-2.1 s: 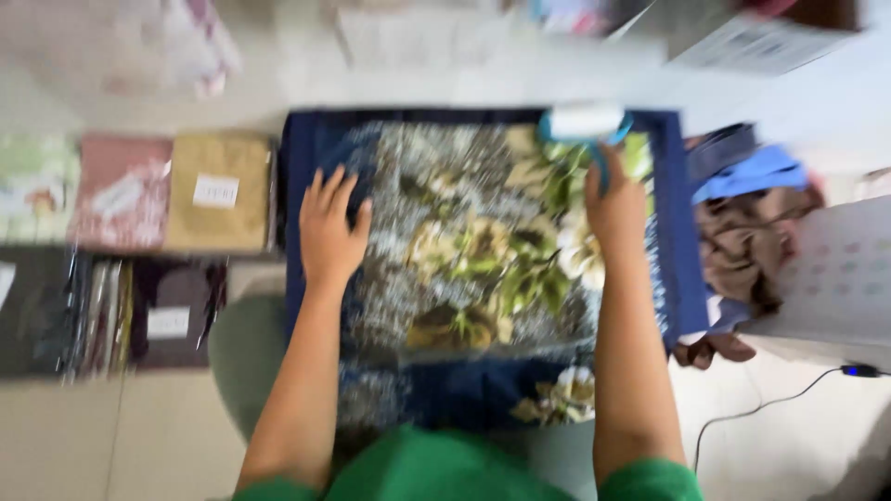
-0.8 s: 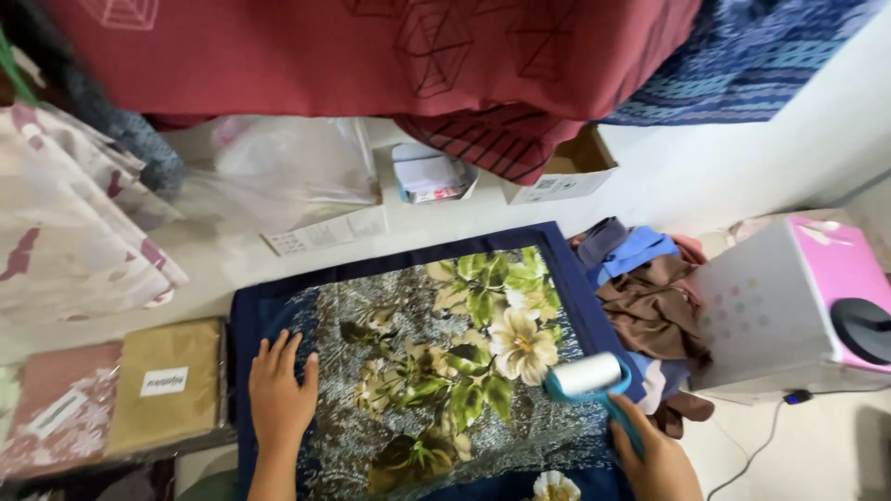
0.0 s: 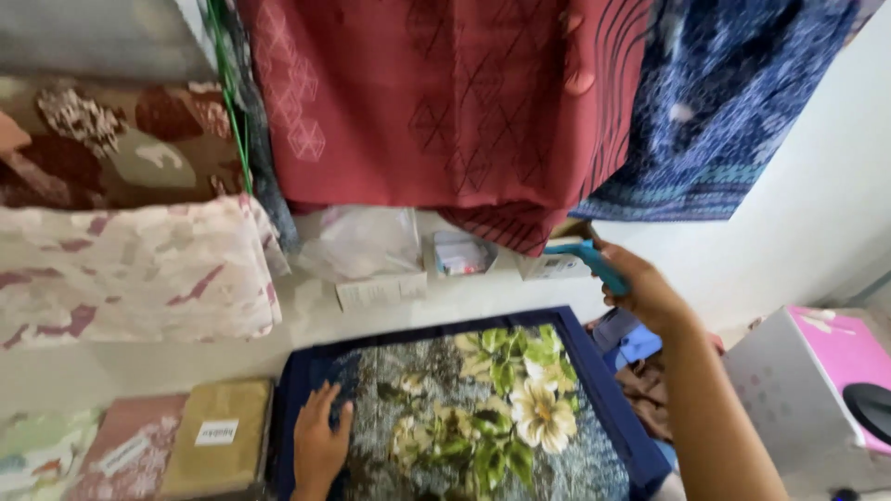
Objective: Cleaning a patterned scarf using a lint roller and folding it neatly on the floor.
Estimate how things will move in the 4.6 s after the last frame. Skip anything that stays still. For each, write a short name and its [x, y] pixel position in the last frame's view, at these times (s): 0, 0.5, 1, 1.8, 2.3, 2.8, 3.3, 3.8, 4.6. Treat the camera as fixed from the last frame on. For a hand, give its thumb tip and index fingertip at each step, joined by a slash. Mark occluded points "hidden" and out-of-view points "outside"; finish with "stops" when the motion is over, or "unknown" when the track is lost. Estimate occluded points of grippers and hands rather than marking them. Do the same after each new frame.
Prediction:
teal lint roller: [586, 253] [610, 246] stops
navy floral scarf: [459, 424] [484, 459] [483, 461] [476, 455] [479, 438] [481, 463] [484, 458] [483, 447] [480, 429]
left hand: [350, 408]/[337, 390] outside outside outside outside outside outside outside [302, 323]/[300, 331]
right hand: [609, 249]/[593, 242] [679, 500]/outside [661, 488]/[660, 493] [680, 457]/[653, 460] [652, 465]/[623, 456] [682, 496]/[653, 470] outside outside [615, 276]/[612, 269]

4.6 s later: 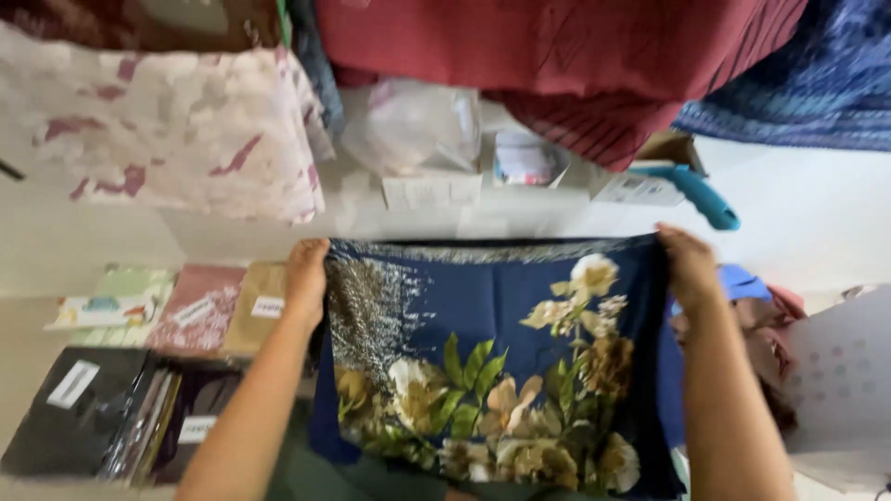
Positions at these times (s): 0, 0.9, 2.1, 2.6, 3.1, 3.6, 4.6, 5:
teal lint roller: [679, 178] [679, 178] [679, 178] [686, 150] [411, 341] [420, 333] [491, 374] [514, 328]
navy floral scarf: [490, 365] [474, 360] [482, 355] [478, 347] stops
left hand: [324, 240]/[322, 247] [342, 263]/[330, 261] [331, 404]/[316, 380] [350, 345]/[347, 331] [338, 342]/[339, 328] [347, 347]/[344, 326] [352, 355]/[342, 331] [357, 353]/[350, 332]
right hand: [663, 229]/[661, 221] [634, 268]/[644, 253] [709, 329]/[725, 309] [695, 182]/[710, 157] [432, 366]/[423, 343] [441, 363]/[431, 338] [512, 423]/[511, 387] [528, 364]/[530, 339]

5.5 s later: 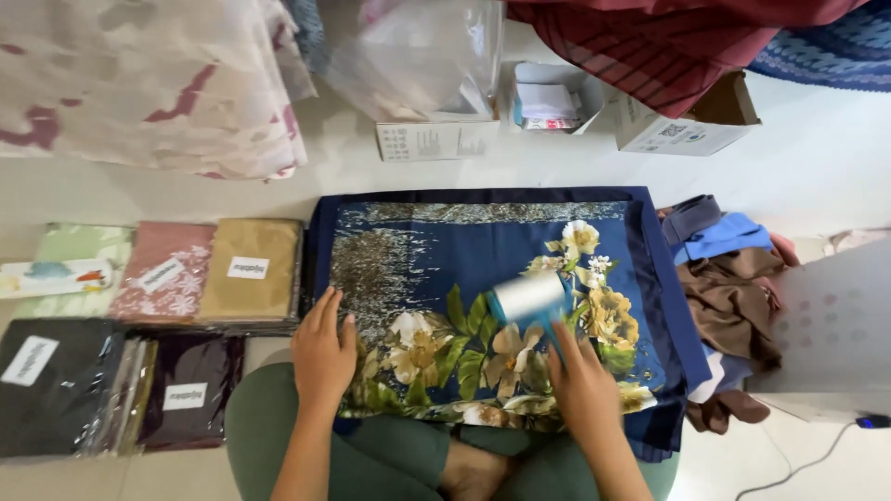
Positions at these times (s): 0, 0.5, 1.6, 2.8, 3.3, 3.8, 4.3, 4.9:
teal lint roller: [535, 306] [553, 264] [594, 217] [640, 211] [780, 102] [736, 119] [717, 126] [717, 126]
left hand: [350, 320]/[338, 295] [352, 320]/[340, 297] [348, 324]/[337, 303] [336, 332]/[325, 308] unknown
right hand: [551, 354]/[556, 320] [563, 302]/[573, 277] [601, 244]/[610, 223] [655, 235]/[659, 215] [808, 156]/[794, 122] [792, 159]/[755, 133] [696, 386]/[696, 397] [676, 395]/[684, 417]

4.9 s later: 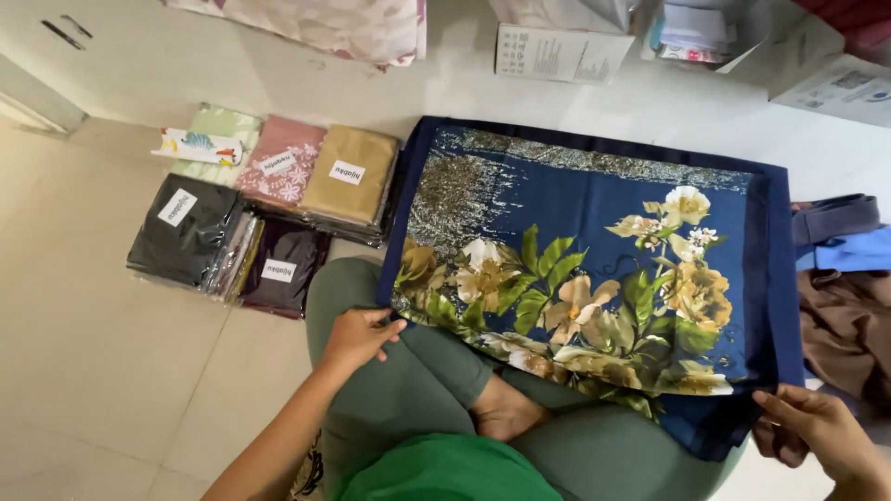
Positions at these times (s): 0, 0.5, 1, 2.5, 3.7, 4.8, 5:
teal lint roller: [883, 45] [883, 45] [883, 45] [883, 45] outside [477, 179] [540, 295]
navy floral scarf: [578, 264] [578, 270] [601, 266] [569, 229] stops
left hand: [401, 326]/[386, 314] [391, 326]/[392, 329] [365, 202]/[368, 199] [397, 216]/[381, 221] [439, 219]/[429, 204] [428, 217]/[423, 205] [428, 220]/[424, 205]
right hand: [762, 395]/[765, 420] [759, 404]/[766, 429] outside [776, 284]/[783, 301] outside [496, 213]/[495, 185] [560, 349]/[558, 318]

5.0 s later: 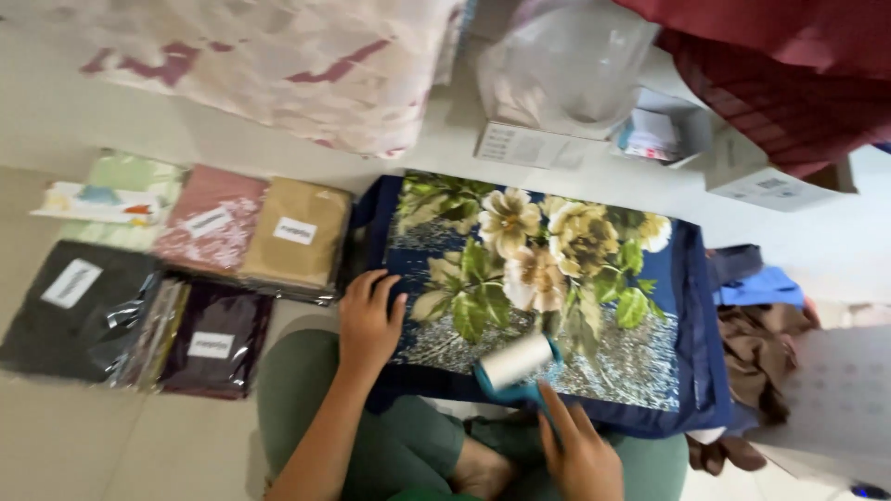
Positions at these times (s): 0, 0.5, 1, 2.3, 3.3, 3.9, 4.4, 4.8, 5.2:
teal lint roller: [523, 373] [508, 219] [594, 409] [652, 267] [702, 270] [727, 416] outside [874, 196] [881, 208]
left hand: [402, 293]/[398, 277] [400, 293]/[396, 278] [415, 288]/[404, 276] [451, 293]/[435, 254] [442, 292]/[424, 258] [437, 292]/[419, 258] [450, 288]/[432, 251] [445, 283]/[433, 252] [386, 383]/[390, 355]
right hand: [538, 420]/[535, 389] [506, 245]/[513, 224] [599, 458]/[607, 420] [628, 297]/[643, 275] [668, 298]/[686, 279] [686, 464]/[714, 434] [858, 275]/[866, 239] [886, 214]/[834, 197] [687, 433]/[680, 390]

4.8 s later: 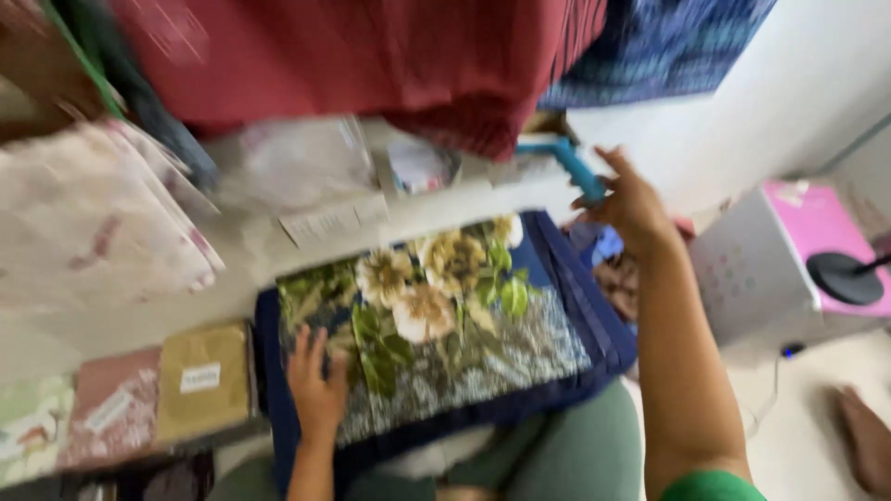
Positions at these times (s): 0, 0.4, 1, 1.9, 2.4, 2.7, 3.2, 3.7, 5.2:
navy floral scarf: [434, 337] [435, 333] [429, 322] [435, 347] [433, 338] [442, 345] [436, 345] [433, 352] [436, 355]
left hand: [344, 356]/[324, 333] [330, 475]/[326, 446] [303, 417]/[298, 413] [283, 360]/[271, 352] [302, 335]/[298, 329] [292, 397]/[288, 386] [276, 328]/[264, 326] [284, 310]/[273, 310] [272, 323]/[260, 321]
right hand: [617, 150]/[594, 151] [619, 386]/[594, 351] [597, 337]/[600, 333] [588, 289]/[585, 273] [558, 278]/[551, 262] [596, 330]/[594, 318] [576, 257]/[568, 247] [546, 252]/[545, 243] [583, 260]/[587, 255]

